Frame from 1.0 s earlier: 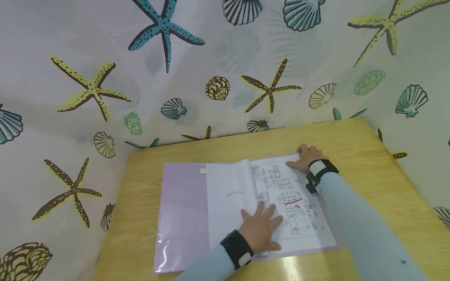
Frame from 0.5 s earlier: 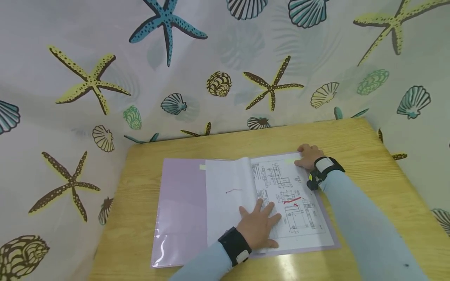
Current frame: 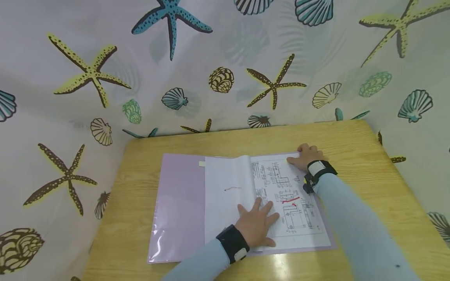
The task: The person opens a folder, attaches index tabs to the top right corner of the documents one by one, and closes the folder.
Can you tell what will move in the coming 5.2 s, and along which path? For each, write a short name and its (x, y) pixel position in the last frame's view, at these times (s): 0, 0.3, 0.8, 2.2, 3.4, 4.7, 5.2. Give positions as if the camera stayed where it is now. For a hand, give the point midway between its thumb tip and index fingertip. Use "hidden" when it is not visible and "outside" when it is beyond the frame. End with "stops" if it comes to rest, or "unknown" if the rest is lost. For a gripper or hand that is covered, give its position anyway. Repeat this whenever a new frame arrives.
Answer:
right hand: (292, 154) (290, 154) (291, 155) (290, 156) (293, 194) stops

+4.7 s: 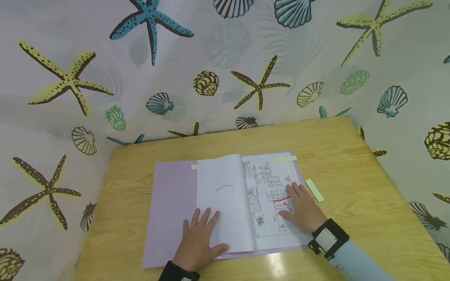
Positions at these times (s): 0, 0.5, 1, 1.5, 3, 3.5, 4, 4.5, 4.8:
technical drawing sheet with red marks: (277, 201) (277, 201) (277, 201) (276, 200) (276, 196) (259, 193) (220, 201) stops
right hand: (282, 196) (282, 196) (280, 198) (284, 196) (281, 189) (259, 194) (234, 204) (234, 208) (233, 209)

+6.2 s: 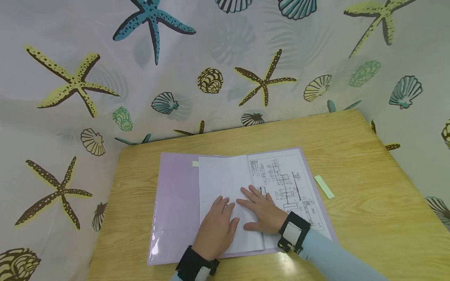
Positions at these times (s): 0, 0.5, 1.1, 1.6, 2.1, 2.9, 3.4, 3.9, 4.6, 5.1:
pale yellow index tab pad: (324, 187) (324, 187) (324, 187) (324, 187) (324, 186) (325, 185) (316, 180) (263, 195) (255, 202) (255, 205)
right hand: (241, 209) (240, 209) (259, 199) (325, 179) (322, 184) (324, 186) (313, 183) (265, 196) (261, 203) (265, 196)

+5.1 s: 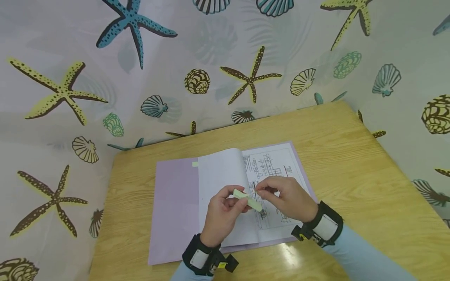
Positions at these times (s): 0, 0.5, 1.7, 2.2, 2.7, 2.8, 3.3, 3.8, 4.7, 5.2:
pale yellow index tab pad: (247, 200) (239, 199) (243, 204) (251, 205) (289, 178) (298, 174) (329, 172) (328, 177) (316, 182) (315, 182)
single pale yellow index tab: hidden hidden hidden (242, 198) (234, 200) (234, 200) (230, 197) (228, 195) (229, 197) (240, 192)
left hand: (247, 191) (238, 190) (247, 195) (250, 195) (240, 197) (240, 197) (235, 195) (232, 193) (234, 194) (243, 190)
right hand: (256, 190) (271, 173) (254, 196) (261, 203) (294, 180) (303, 175) (329, 173) (328, 179) (315, 176) (260, 188)

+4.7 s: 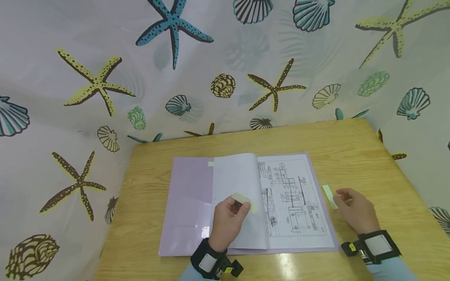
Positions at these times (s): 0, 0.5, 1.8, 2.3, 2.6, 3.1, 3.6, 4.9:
single pale yellow index tab: (245, 201) (256, 198) (272, 204) (273, 204) (278, 202) (295, 179) (303, 160) (300, 161)
left hand: (250, 200) (260, 196) (266, 203) (266, 202) (271, 201) (274, 198) (287, 222) unknown
right hand: (329, 191) (276, 197) (281, 196) (281, 196) (275, 198) (290, 176) (299, 158) (294, 159)

